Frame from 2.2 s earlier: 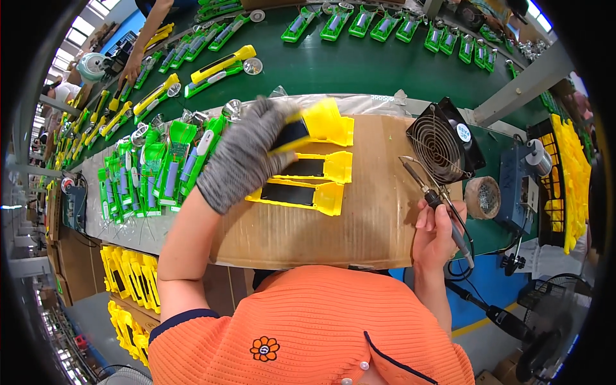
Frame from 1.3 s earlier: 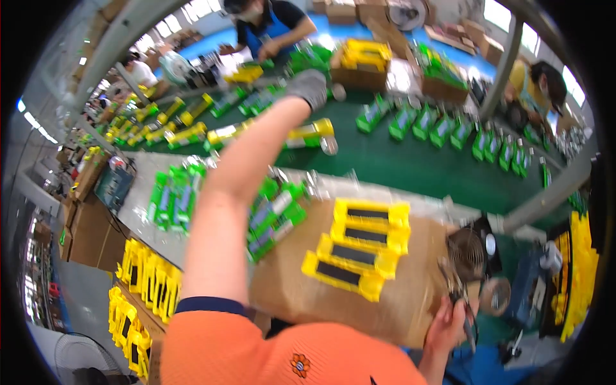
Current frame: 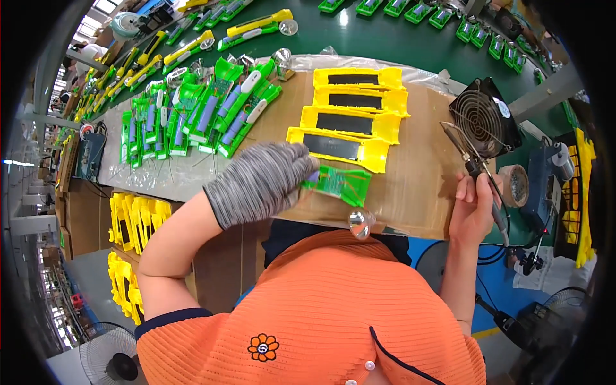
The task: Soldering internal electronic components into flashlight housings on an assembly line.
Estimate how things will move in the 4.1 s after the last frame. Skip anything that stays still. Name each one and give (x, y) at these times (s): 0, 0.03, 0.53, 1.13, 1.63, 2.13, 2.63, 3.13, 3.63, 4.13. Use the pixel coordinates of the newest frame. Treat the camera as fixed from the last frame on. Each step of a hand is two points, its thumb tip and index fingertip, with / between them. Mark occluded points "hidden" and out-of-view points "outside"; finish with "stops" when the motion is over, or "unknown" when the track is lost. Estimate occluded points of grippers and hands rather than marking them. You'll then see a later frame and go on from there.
soldering iron with solder feed tube: (478, 175) (479, 177) (432, 216) (409, 207) (404, 204) (395, 202) (393, 203) (447, 197) (448, 190) (419, 180)
yellow flashlight shell with black panel: (337, 148) (337, 148) (337, 148) (337, 148) (337, 148) (337, 148) (337, 148) (337, 148) (337, 148) (364, 164)
left hand: (299, 187)/(311, 168) (299, 189)/(312, 166) (316, 205)/(329, 202) (328, 195)/(330, 185) (325, 191)/(329, 181) (324, 186)/(325, 178) (321, 189)/(326, 179) (321, 188)/(324, 179) (369, 204)/(383, 183) (326, 162)/(328, 156)
right hand: (483, 175)/(482, 182) (483, 179)/(483, 187) (443, 218)/(446, 213) (420, 209)/(429, 203) (412, 206)/(421, 200) (401, 206)/(412, 199) (399, 206)/(410, 200) (456, 198)/(459, 199) (459, 193)/(461, 196) (428, 181)/(432, 178)

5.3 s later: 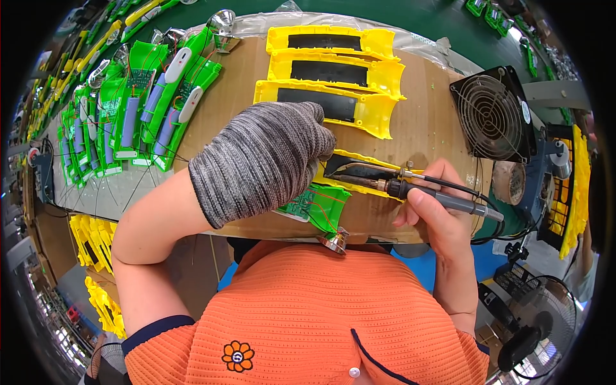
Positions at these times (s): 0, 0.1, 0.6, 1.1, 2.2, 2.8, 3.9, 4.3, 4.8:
soldering iron with solder feed tube: (404, 190) (409, 189) (435, 195) (436, 198) (426, 199) (441, 200) (450, 199) (433, 218) (406, 231)
yellow flashlight shell with black panel: (351, 170) (351, 170) (358, 174) (356, 171) (366, 177) (366, 177) (336, 150) stops
green flashlight housing with battery and circuit board: (298, 201) (298, 201) (298, 201) (298, 201) (298, 201) (298, 201) (298, 201) (301, 187) (319, 191)
left hand: (308, 157)/(316, 149) (308, 157)/(316, 149) (309, 157)/(310, 150) (315, 201)/(318, 190) (340, 182)/(337, 174) (344, 184)/(339, 178) (278, 170)/(294, 156) (243, 201)/(258, 189) (304, 203)/(305, 193)
right hand: (413, 192)/(423, 186) (417, 192)/(427, 186) (446, 199)/(451, 193) (447, 204)/(448, 200) (434, 203)/(444, 196) (451, 203)/(458, 197) (463, 203)/(464, 208) (447, 223)/(448, 220) (416, 239)/(428, 231)

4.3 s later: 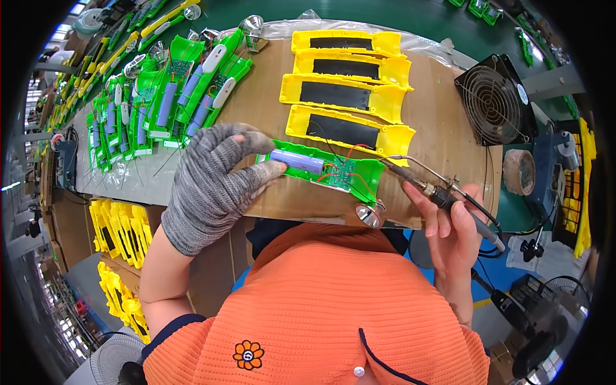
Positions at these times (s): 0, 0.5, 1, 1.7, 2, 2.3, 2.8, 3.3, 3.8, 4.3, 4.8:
soldering iron with solder feed tube: (444, 198) (419, 211) (405, 213) (429, 202) (461, 176) (466, 173) (471, 181) (472, 183) (472, 181) (472, 194) (415, 168)
yellow flashlight shell with black panel: (346, 132) (346, 132) (346, 132) (346, 132) (354, 134) (350, 146) (322, 4) outside stops
green flashlight housing with battery and circuit board: (321, 167) (336, 172) (337, 172) (337, 172) (337, 172) (322, 175) (312, 18) outside stops
green flashlight housing with battery and circuit board: hidden hidden hidden hidden hidden hidden outside outside outside (316, 123) (321, 119)
left hand: (266, 178)/(281, 165) (322, 180)/(324, 172) (318, 179)/(324, 168) (322, 178)/(322, 171) (313, 140)/(320, 114) (305, 155)/(320, 118) (268, 39)/outside outside outside (287, 144)/(290, 116) (316, 149)/(315, 138)
right hand: (458, 202)/(459, 201) (429, 217)/(440, 212) (413, 220)/(429, 210) (440, 204)/(448, 201) (472, 178)/(471, 184) (477, 178)/(476, 185) (481, 183)/(478, 190) (484, 183)/(478, 191) (483, 183)/(478, 193) (484, 195)/(480, 196) (427, 173)/(438, 164)

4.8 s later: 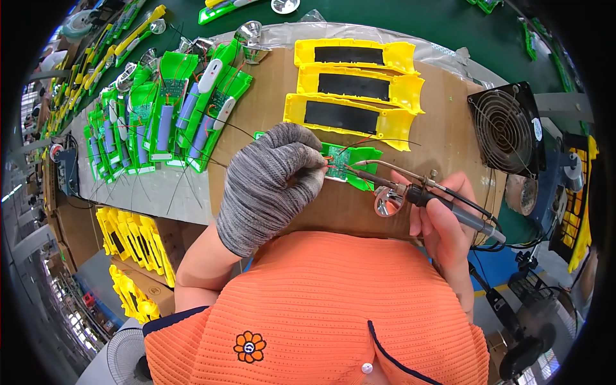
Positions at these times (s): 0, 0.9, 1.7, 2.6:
soldering iron with solder feed tube: (420, 196) (404, 189) (474, 181) (439, 166)
yellow flashlight shell with black panel: (346, 117) (346, 117) (346, 117) (377, 145)
left hand: (323, 176)/(322, 166) (320, 177)/(322, 165) (320, 174)/(323, 162) (328, 139)/(330, 130)
right hand: (431, 204)/(442, 193) (414, 192)/(425, 186) (489, 187)/(485, 186) (446, 169)/(455, 165)

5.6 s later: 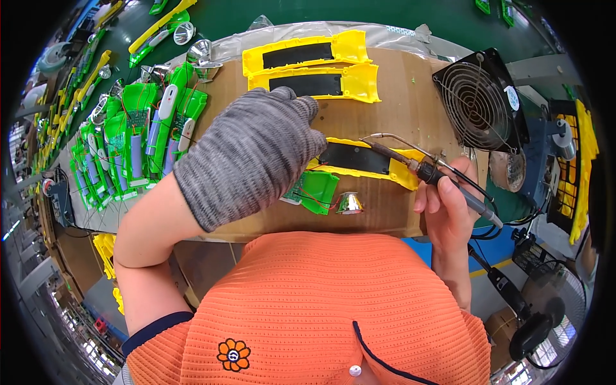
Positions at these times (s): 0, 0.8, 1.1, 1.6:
soldering iron with solder feed tube: (431, 174) (433, 182) (421, 182) (428, 185)
left hand: (304, 154)/(309, 141) (338, 161)/(337, 153) (340, 162)/(334, 156) (348, 162)/(343, 157)
right hand: (443, 179)/(447, 173) (445, 187)/(457, 177) (426, 190)/(438, 180) (431, 193)/(445, 185)

